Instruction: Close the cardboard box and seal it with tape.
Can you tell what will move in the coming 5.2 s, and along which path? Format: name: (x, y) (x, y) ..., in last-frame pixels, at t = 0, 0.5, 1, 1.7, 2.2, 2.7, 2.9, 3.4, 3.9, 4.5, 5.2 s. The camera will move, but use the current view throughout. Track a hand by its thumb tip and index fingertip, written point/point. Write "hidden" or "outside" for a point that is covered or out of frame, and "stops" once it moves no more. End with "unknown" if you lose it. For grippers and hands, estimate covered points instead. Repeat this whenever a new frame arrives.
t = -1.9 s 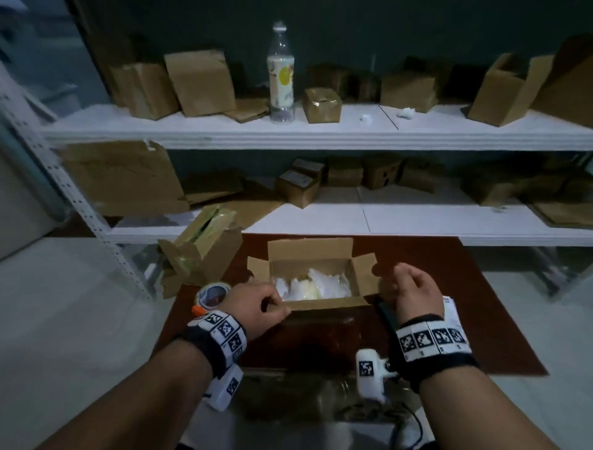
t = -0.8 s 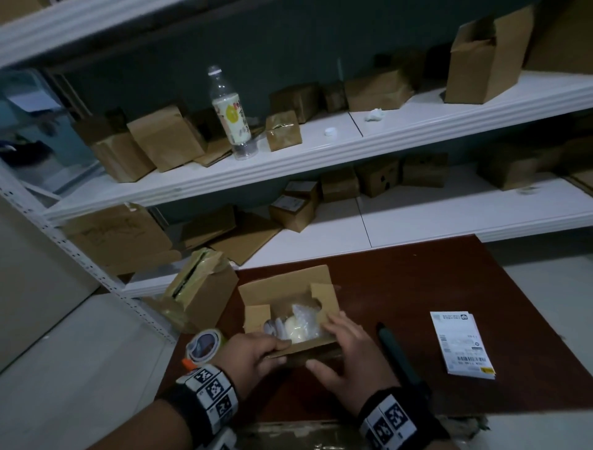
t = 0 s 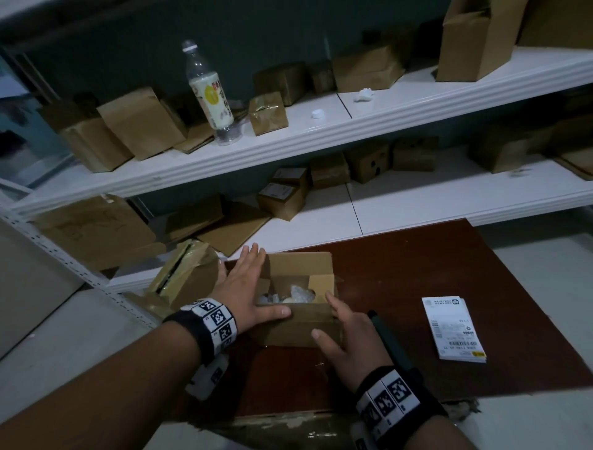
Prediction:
small brown cardboard box: (293, 301) (293, 308) (295, 313) (300, 318) (295, 316) (296, 316) (296, 316) (291, 323) (287, 328) (290, 324) (290, 324)
orange tape dispenser with tape roll: (191, 341) (191, 341) (191, 341) (191, 341) (191, 341) (191, 341) (191, 341) (191, 341) (205, 350) (219, 371) (219, 356)
left hand: (292, 310)/(263, 247) (299, 295)/(262, 252) (304, 324)/(290, 277) (308, 344)/(298, 285) (307, 341)/(298, 282) (309, 343)/(297, 281) (310, 341)/(297, 281) (287, 334)/(260, 275) (208, 369)/(190, 345) (212, 390)/(213, 356) (191, 391)/(169, 351)
right hand: (314, 331)/(328, 289) (323, 317)/(332, 283) (320, 320)/(328, 288) (305, 320)/(336, 282) (306, 324)/(337, 281) (305, 326)/(330, 282) (302, 337)/(320, 294) (306, 334)/(325, 286) (328, 322)/(344, 290) (336, 318)/(346, 300) (243, 365)/(253, 342)

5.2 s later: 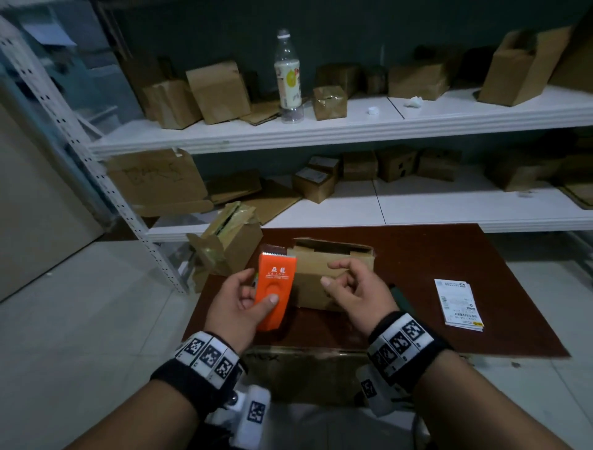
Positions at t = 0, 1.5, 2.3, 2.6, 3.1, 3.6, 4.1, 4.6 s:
orange tape dispenser with tape roll: (274, 289) (336, 274) (380, 246) (377, 245) (388, 236) (401, 244) (399, 254) (392, 267)
left hand: (273, 297)/(253, 270) (281, 235)/(280, 252) (270, 216)/(267, 229) (271, 217)/(271, 226) (276, 212)/(273, 225) (288, 224)/(285, 236) (292, 235)/(284, 244) (288, 242)/(285, 251)
right hand: (323, 279)/(328, 267) (320, 255)/(330, 253) (365, 230)/(371, 233) (363, 232)/(369, 235) (376, 219)/(380, 227) (388, 228)/(391, 236) (383, 239)/(389, 244) (375, 252)/(384, 259)

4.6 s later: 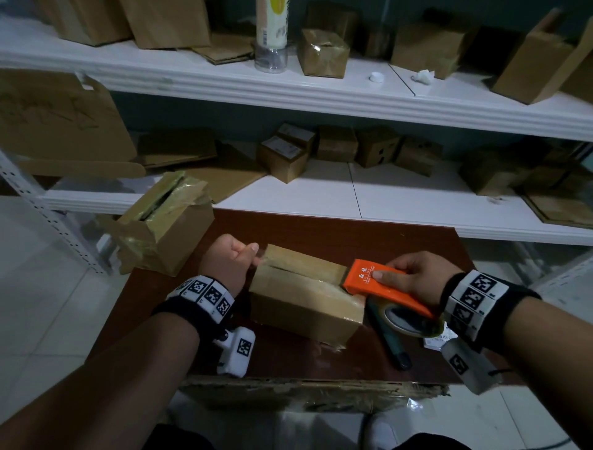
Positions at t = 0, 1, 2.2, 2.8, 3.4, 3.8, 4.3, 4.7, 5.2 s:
small brown cardboard box: (306, 294) (303, 297) (306, 294) (305, 295) (300, 289) (293, 288) stops
orange tape dispenser with tape roll: (393, 296) (376, 297) (396, 316) (389, 298) (403, 303) stops
left hand: (252, 242)/(246, 255) (299, 242)/(279, 234) (314, 260)/(287, 263) (314, 261)/(287, 262) (308, 259)/(274, 238) (303, 257)/(268, 252) (272, 243)/(259, 258) (269, 239)/(262, 250) (274, 244)/(262, 252)
right hand: (371, 271)/(379, 278) (356, 274)/(362, 273) (394, 311)/(398, 306) (382, 280)/(397, 275) (324, 260)/(348, 259) (320, 263)/(329, 272) (326, 261)/(355, 251) (311, 273)/(343, 256) (337, 262)/(331, 266)

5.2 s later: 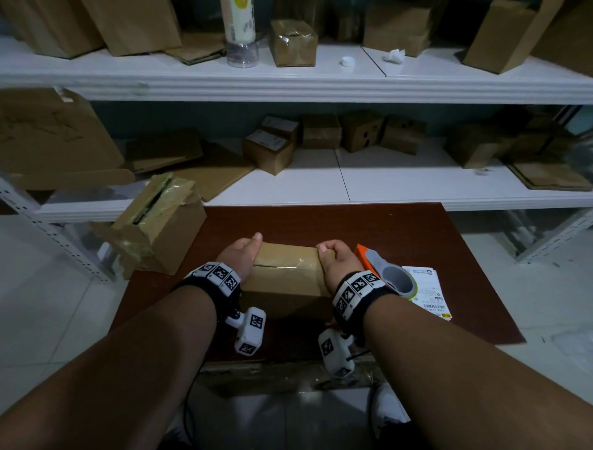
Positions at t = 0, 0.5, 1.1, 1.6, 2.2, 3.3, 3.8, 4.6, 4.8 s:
small brown cardboard box: (284, 277) (284, 277) (289, 281) (291, 283) (306, 287) (366, 305) (372, 295) (449, 349) (449, 349)
orange tape dispenser with tape roll: (387, 274) (387, 274) (387, 274) (387, 274) (387, 274) (390, 282) (386, 283) (372, 297) (378, 302)
left hand: (261, 233)/(253, 242) (286, 265)/(258, 248) (263, 235)/(252, 243) (258, 230)/(253, 245) (299, 282)/(267, 253) (319, 310)/(315, 276) (315, 313)/(314, 277) (341, 243)/(337, 265) (348, 256)/(345, 281)
right hand: (323, 244)/(318, 249) (293, 264)/(320, 240) (306, 281)/(313, 242) (318, 259)/(327, 251) (336, 265)/(351, 274) (401, 276)/(403, 272) (380, 299)/(393, 294) (378, 294)/(386, 302) (375, 300)/(390, 305)

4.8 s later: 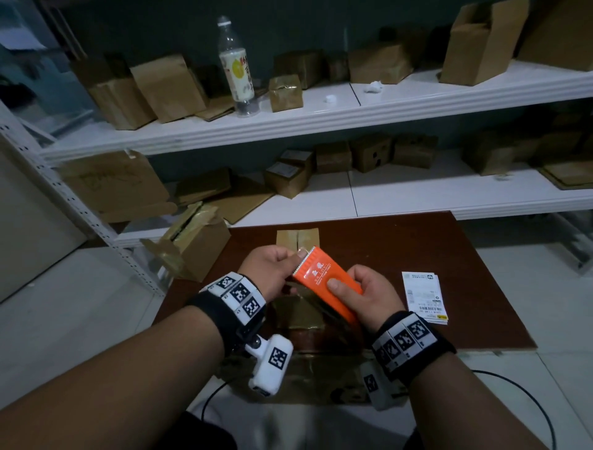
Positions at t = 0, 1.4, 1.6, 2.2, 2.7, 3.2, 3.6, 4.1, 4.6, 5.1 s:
small brown cardboard box: (298, 292) (298, 292) (298, 292) (298, 292) (298, 292) (298, 292) (288, 267) (289, 266) (279, 262) (281, 264)
orange tape dispenser with tape roll: (330, 287) (372, 290) (367, 281) (384, 292) stops
left hand: (305, 250)/(301, 269) (295, 242)/(298, 249) (283, 245)/(286, 254) (282, 258)/(291, 264) (275, 290)/(270, 295) (276, 293)/(269, 298) (270, 290)/(263, 284) (295, 309)/(281, 258) (283, 290)/(282, 260) (282, 282)/(285, 260)
right hand: (325, 283)/(342, 290) (373, 295)/(385, 294) (360, 267)/(366, 263) (328, 282)/(332, 281) (318, 298)/(325, 294) (317, 293)/(326, 295) (316, 294)/(325, 290) (308, 304)/(317, 279) (312, 296)/(313, 284) (301, 276)/(315, 267)

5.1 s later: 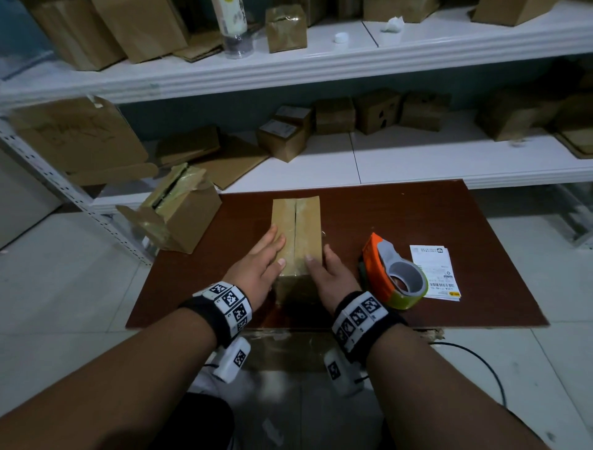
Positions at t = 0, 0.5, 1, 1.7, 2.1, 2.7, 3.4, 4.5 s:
small brown cardboard box: (297, 247) (294, 243) (292, 242) (302, 248) (312, 251) (301, 264) (300, 247) (300, 244)
orange tape dispenser with tape roll: (395, 273) (395, 273) (395, 273) (395, 273) (395, 273) (395, 273) (395, 273) (380, 231)
left hand: (284, 258)/(286, 233) (276, 252)/(267, 235) (269, 247)/(272, 243) (315, 259)/(285, 230) (292, 280)/(282, 246) (327, 276)/(284, 242) (282, 286)/(299, 221) (304, 265)/(289, 218)
right hand: (307, 252)/(320, 241) (324, 241)/(321, 245) (322, 243)/(321, 253) (352, 234)/(318, 254) (373, 229)/(340, 247) (342, 249)/(340, 243) (315, 264)/(328, 274) (389, 240)/(392, 226)

